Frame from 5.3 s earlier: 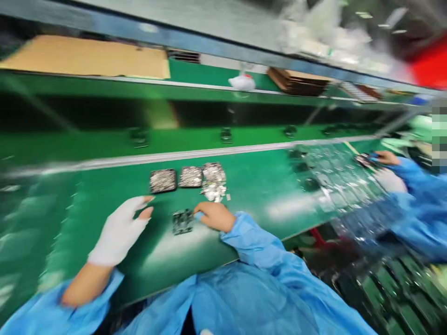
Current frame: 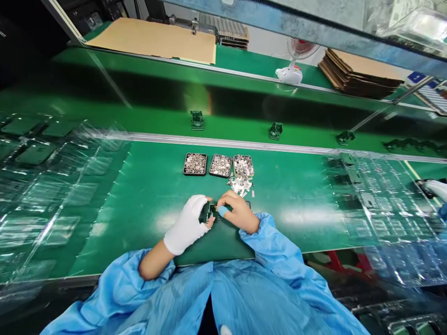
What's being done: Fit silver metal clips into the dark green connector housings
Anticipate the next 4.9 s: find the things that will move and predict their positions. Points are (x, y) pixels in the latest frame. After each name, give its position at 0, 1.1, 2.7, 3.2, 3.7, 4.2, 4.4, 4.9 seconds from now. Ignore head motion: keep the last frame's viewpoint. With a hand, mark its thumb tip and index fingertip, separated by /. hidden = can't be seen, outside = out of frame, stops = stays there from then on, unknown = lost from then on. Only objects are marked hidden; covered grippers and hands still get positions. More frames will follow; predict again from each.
left hand: (212, 214)/(210, 200) (204, 211)/(203, 213) (201, 218)/(198, 196) (203, 219)/(202, 200) stops
right hand: (218, 206)/(217, 209) (215, 213)/(210, 214) (226, 206)/(222, 204) (225, 208)/(219, 207) (226, 209)/(219, 209) (227, 213)/(220, 213) (227, 214)/(219, 215) (227, 217)/(220, 217)

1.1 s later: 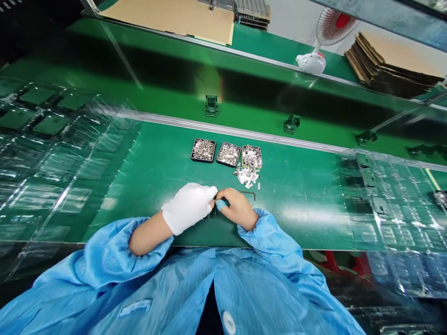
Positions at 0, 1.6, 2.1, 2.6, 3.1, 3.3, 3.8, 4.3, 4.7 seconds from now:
dark green connector housing: (213, 207) (208, 199) (211, 199) (212, 199) (212, 198) (212, 199) (212, 200) (211, 199) (213, 196)
left hand: (210, 198)/(208, 201) (206, 205)/(205, 183) (208, 206)/(209, 187) (209, 207)/(208, 188) (208, 207)/(209, 189) (208, 207)/(209, 190) (208, 208)/(209, 191) (207, 208)/(209, 191) (212, 206)/(208, 187)
right hand: (221, 202)/(215, 202) (231, 196)/(228, 194) (230, 198)/(224, 197) (231, 199)/(224, 198) (232, 203)/(224, 203) (231, 204)/(224, 204) (231, 207)/(224, 206) (230, 206)/(223, 204) (230, 199)/(226, 196)

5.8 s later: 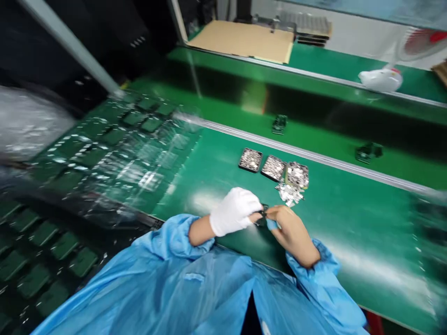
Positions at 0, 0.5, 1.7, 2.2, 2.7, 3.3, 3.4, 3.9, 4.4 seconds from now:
dark green connector housing: (261, 216) (255, 213) (254, 213) (256, 209) (232, 112) (222, 104) stops
dark green connector housing: hidden hidden hidden hidden hidden hidden hidden (149, 122) (160, 105)
left hand: (262, 215)/(257, 212) (252, 203)/(258, 196) (257, 206)/(257, 197) (243, 214)/(245, 199) (235, 117)/(229, 112) (220, 102)/(214, 90) (195, 101)/(193, 90) (116, 161)/(124, 156) (150, 120)/(157, 117)
right hand: (274, 223)/(266, 222) (270, 204)/(267, 206) (261, 209)/(258, 204) (254, 219)/(261, 197) (255, 210)/(253, 194) (254, 213)/(247, 200) (254, 213)/(247, 202) (250, 215)/(243, 210) (257, 207)/(251, 205)

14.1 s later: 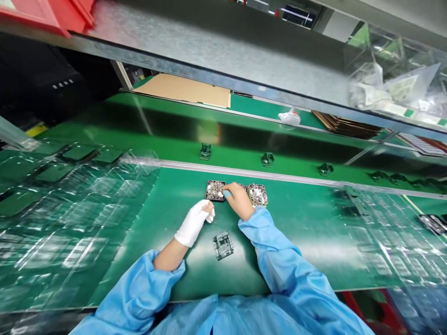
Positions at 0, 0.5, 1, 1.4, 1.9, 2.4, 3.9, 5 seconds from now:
dark green connector housing: (223, 246) (223, 246) (224, 236) (221, 245) (217, 244) (219, 244) (220, 245) (230, 241)
left hand: (215, 204)/(212, 211) (224, 220)/(218, 224) (222, 235)/(225, 224) (224, 254)/(221, 230) (219, 255)/(211, 224) (223, 251)/(218, 231) (226, 251)/(227, 234) (234, 249)/(231, 233)
right hand: (229, 192)/(223, 191) (221, 222)/(224, 221) (234, 228)/(235, 229) (238, 226)/(238, 226) (238, 226)/(238, 228) (233, 243)/(224, 245) (233, 239)/(230, 241) (235, 235)/(233, 237)

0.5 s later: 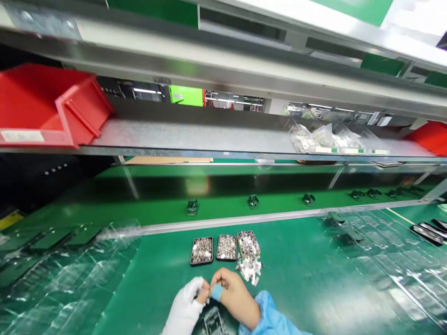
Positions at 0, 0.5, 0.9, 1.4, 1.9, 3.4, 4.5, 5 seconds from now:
dark green connector housing: (213, 322) (213, 314) (212, 331) (206, 331) (208, 330) (210, 330) (221, 319) (213, 319)
black L-shaped hex key: hidden hidden (261, 294) (258, 294) (252, 293) stops
left hand: (211, 288)/(205, 297) (210, 313)/(212, 294) outside/(210, 304) outside/(197, 298) outside/(206, 308) outside/(216, 308) (227, 332)/(221, 307) (215, 316)/(219, 303)
right hand: (207, 293)/(211, 290) (222, 298)/(224, 298) (231, 292)/(230, 292) (229, 293)/(230, 296) (225, 322)/(214, 329) (223, 315)/(221, 320) (226, 308)/(224, 312) (222, 311)/(220, 315)

